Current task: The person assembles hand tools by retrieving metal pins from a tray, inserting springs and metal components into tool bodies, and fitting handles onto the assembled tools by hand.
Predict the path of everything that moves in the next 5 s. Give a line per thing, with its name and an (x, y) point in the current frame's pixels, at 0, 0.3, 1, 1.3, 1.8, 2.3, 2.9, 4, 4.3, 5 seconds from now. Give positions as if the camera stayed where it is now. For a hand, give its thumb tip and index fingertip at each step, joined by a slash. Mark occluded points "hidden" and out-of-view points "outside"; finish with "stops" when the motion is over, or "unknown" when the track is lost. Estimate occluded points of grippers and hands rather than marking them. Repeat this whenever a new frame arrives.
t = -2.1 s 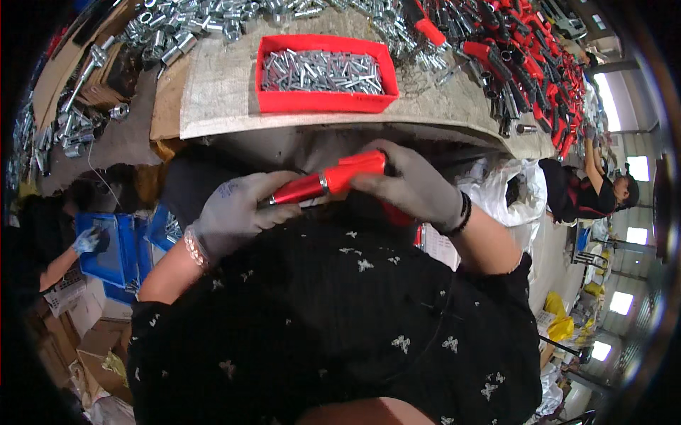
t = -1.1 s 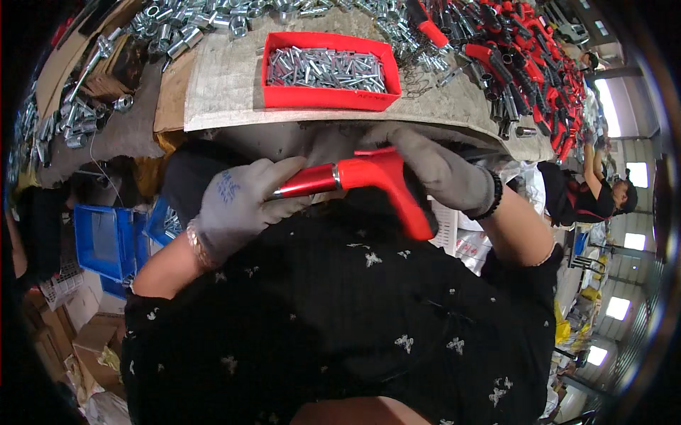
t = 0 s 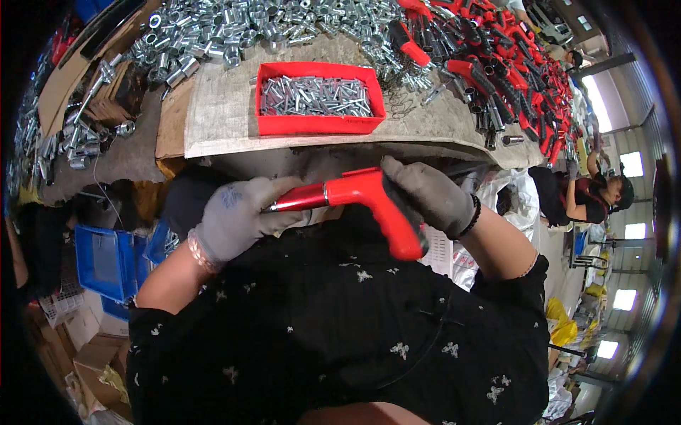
red-handled tool with steel barrel: (340, 191) (334, 241) (323, 216) (317, 208) (158, 176) (157, 166) (147, 193) (211, 211) stops
stepped steel nozzle piece: hidden hidden hidden hidden hidden (239, 90) (219, 106) (321, 191) (325, 195) (324, 197)
left hand: (295, 209)/(293, 184) (291, 237)/(302, 260) (290, 234)/(301, 197) (287, 225)/(294, 201) (175, 155)/(212, 138) (165, 130)/(196, 117) (150, 160)/(177, 139) (230, 201)/(251, 186) (236, 202)/(255, 189) (241, 202)/(260, 191)
right hand: (382, 174)/(381, 194) (364, 220)/(346, 188) (340, 238)/(339, 210) (331, 232)/(336, 196) (306, 42)/(300, 27) (256, 77)/(247, 66) (279, 43)/(288, 35) (316, 200)/(314, 175) (327, 199)/(323, 167) (327, 198)/(325, 165)

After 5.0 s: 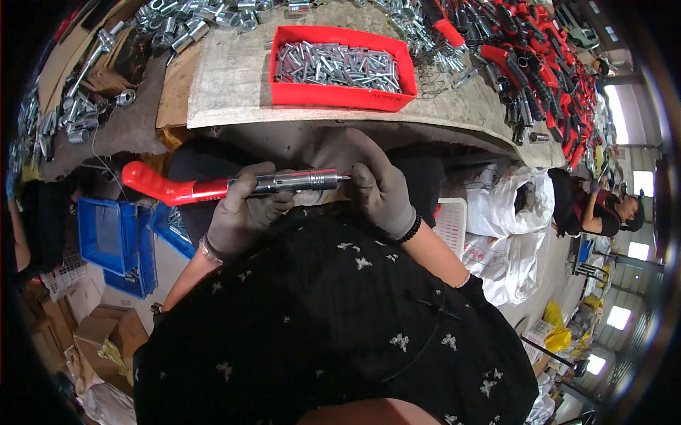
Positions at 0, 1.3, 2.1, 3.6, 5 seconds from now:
red-handled tool with steel barrel: (218, 189) (326, 175) hidden (419, 264) hidden
left hand: (249, 178)/(271, 167) (287, 145)/(286, 135) (299, 207)/(300, 200) (341, 171)/(339, 147) outside
right hand: (345, 179)/(346, 143) (338, 182)/(339, 175) (306, 199)/(307, 192) (407, 294)/(411, 292) (500, 99)/(501, 97)

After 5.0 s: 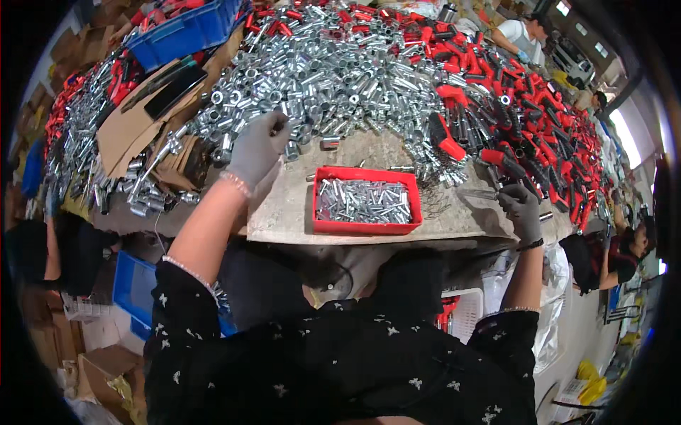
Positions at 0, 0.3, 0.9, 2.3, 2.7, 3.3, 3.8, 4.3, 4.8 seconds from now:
long steel piston rod: (481, 193) (498, 202) (456, 213) hidden hidden hidden hidden hidden hidden
slotted steel inner barrel: hidden hidden (350, 106) (339, 261) (339, 279) (361, 294) (341, 287) (339, 282) (327, 305)
chrome outer barrel tube: hidden hidden hidden hidden hidden hidden hidden (417, 259) (348, 299)
left hand: (288, 130)/(284, 124) (364, 85)/(357, 79) (356, 114)/(352, 103) (320, 277)/(317, 254) (322, 287)/(315, 284) (343, 300)/(346, 283) (325, 296)/(324, 286) (323, 281)/(325, 279) (333, 279)/(350, 296)
right hand: (498, 198)/(499, 194) (527, 204)/(520, 201) (506, 209)/(494, 204) (446, 207)/(451, 194) (433, 251)/(426, 235) (397, 259)/(390, 246) (456, 111)/(465, 105) (444, 256)/(444, 244) (360, 300)/(358, 290)

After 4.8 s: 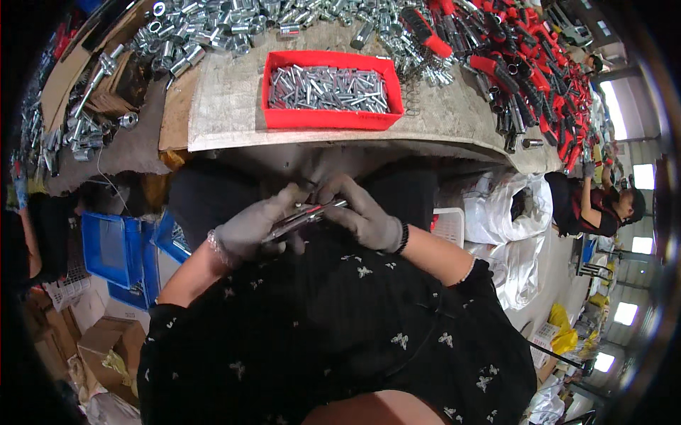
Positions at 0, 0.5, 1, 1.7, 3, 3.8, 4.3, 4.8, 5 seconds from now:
slotted steel inner barrel: (289, 221) (263, 209) (255, 217) (261, 232) hidden hidden hidden hidden hidden
chrome outer barrel tube: (314, 212) (291, 167) (279, 169) (278, 210) (292, 191) (291, 175) (324, 170) hidden hidden
metallic red sleeve: hidden hidden hidden hidden hidden (450, 6) (422, 133) (345, 182) (335, 167)
left hand: (294, 188)/(316, 209) (267, 186)/(292, 169) (261, 179)/(288, 182) (278, 202)/(293, 213) (291, 209)/(289, 187) (277, 193)/(283, 180) (313, 182)/(318, 173) (347, 197)/(347, 189) (334, 183)/(333, 179)
right hand: (329, 213)/(326, 200) (333, 88)/(337, 72) (302, 167)/(296, 159) (300, 216)/(292, 201) (303, 204)/(301, 182) (456, 9)/(441, 7) (433, 147)/(405, 109) (339, 211)/(332, 160) (402, 107)/(404, 84)

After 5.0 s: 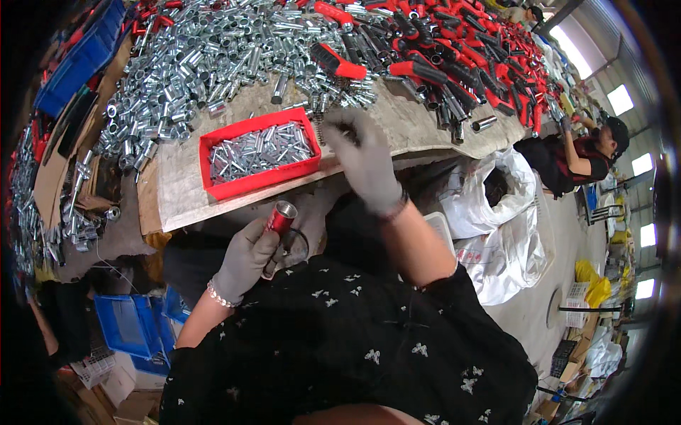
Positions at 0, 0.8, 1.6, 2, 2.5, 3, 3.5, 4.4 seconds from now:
red and black pistol-grip handle: (337, 62) (337, 62) (269, 165) (305, 258) (306, 199) (297, 199) (316, 244) (119, 281)
metallic red sleeve: (280, 219) (276, 223) (246, 236) (263, 269) (258, 243) (263, 253) (266, 245) (143, 266)
coil spring: (322, 130) (297, 203) hidden hidden hidden hidden hidden hidden
left hand: (279, 234)/(285, 229) (283, 241)/(280, 224) (250, 251)/(252, 241) (256, 279)/(265, 289) (265, 257)/(246, 244) (258, 248)/(272, 268) (254, 254)/(254, 226) (159, 257)/(184, 231)
right hand: (319, 149)/(318, 126) (295, 214)/(298, 206) (271, 171)/(273, 154) (312, 247)/(271, 237) (308, 228)/(312, 156) (333, 247)/(305, 246) (308, 270)/(302, 249) (213, 96)/(212, 83)

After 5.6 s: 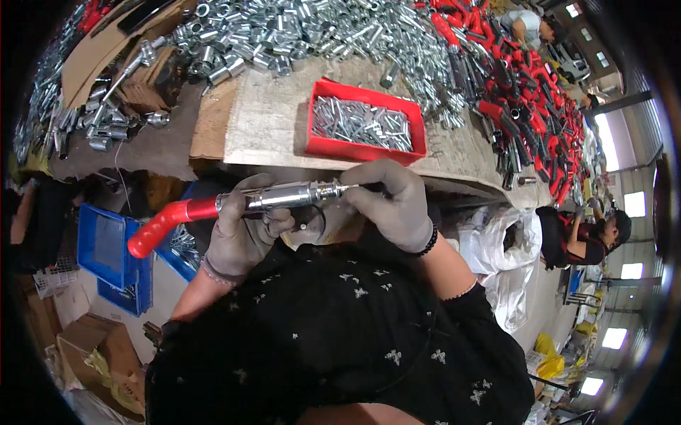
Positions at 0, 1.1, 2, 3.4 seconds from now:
red and black pistol-grip handle: (165, 221) (206, 213) (196, 217) (178, 238)
chrome outer barrel tube: (279, 197) (289, 211) (287, 212) (270, 199)
metallic red sleeve: (202, 208) (236, 206) (229, 209) (208, 220)
stepped steel nozzle piece: (334, 190) (390, 215) hidden hidden
left hand: (230, 188)/(266, 178) (246, 192)/(282, 183) (242, 191)/(281, 185) (218, 201)/(253, 181)
right hand: (350, 196)/(345, 184) (413, 198)/(394, 198) (345, 215)/(344, 202) (338, 119)/(342, 114)

